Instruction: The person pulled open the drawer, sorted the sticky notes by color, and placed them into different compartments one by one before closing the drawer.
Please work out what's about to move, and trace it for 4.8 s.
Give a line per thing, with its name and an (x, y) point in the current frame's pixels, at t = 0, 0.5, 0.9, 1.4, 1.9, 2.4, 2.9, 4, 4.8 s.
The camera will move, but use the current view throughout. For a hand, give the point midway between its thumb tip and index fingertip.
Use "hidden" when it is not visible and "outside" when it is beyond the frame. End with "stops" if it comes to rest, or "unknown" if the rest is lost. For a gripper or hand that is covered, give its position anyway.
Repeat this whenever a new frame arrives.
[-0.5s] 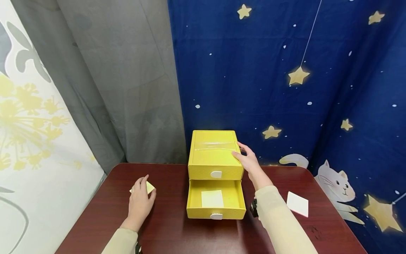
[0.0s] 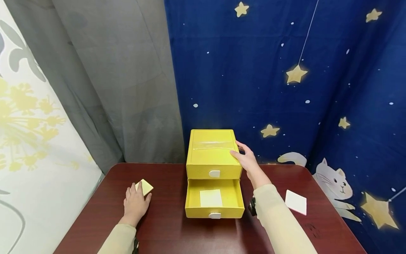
yellow sticky note pad: (143, 188) (143, 188) (145, 190) (141, 195) (141, 191) (143, 193) (145, 188) (156, 185) (161, 181)
left hand: (140, 189) (138, 192) (138, 194) (134, 198) (135, 194) (134, 190) (139, 191) (148, 189) (153, 188)

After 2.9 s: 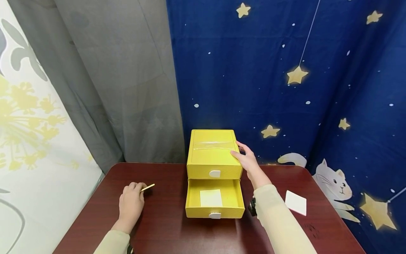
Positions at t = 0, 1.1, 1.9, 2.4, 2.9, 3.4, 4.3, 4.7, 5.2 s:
yellow sticky note pad: (147, 188) (158, 185) (163, 181) (169, 179) (173, 182) (179, 186) (192, 191) (197, 192) (204, 191)
left hand: (140, 190) (148, 188) (153, 187) (160, 187) (163, 191) (171, 195) (184, 200) (189, 199) (195, 196)

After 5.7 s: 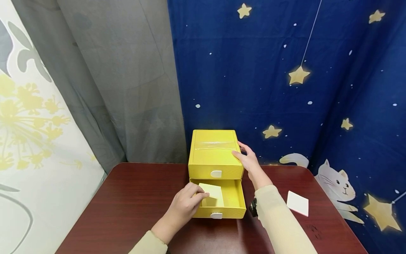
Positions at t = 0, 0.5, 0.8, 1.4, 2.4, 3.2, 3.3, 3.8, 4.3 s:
yellow sticky note pad: (211, 191) (214, 188) (216, 188) (218, 193) (215, 199) (215, 199) (215, 199) (214, 197) (215, 194)
left hand: (203, 196) (207, 193) (210, 192) (210, 194) (210, 202) (203, 210) (203, 210) (204, 208) (204, 205)

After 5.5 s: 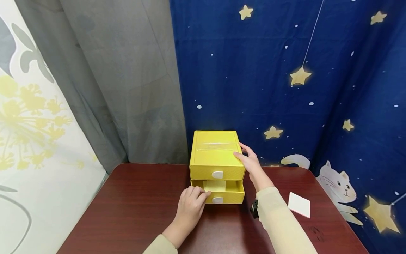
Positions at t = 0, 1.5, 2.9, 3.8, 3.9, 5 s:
left hand: (205, 195) (203, 197) (203, 197) (208, 196) (209, 196) (193, 149)
right hand: (234, 147) (234, 148) (234, 147) (234, 147) (234, 147) (244, 145)

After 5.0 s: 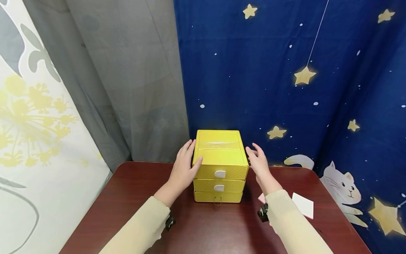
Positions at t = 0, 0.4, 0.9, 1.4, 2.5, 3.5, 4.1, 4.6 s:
yellow drawer with wire loop handle: (218, 197) (218, 197) (218, 197) (218, 197) (217, 197) (218, 202) (218, 206) (218, 207)
right hand: (247, 145) (252, 162) (241, 191) (222, 209) (215, 210) (216, 217) (217, 225) (216, 227)

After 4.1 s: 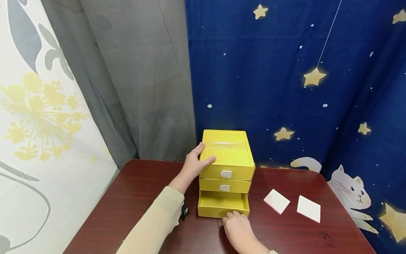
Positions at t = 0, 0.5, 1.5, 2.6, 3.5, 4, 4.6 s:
right hand: (222, 224) (221, 227) (223, 236) (220, 236) (231, 214) (245, 207) (261, 199)

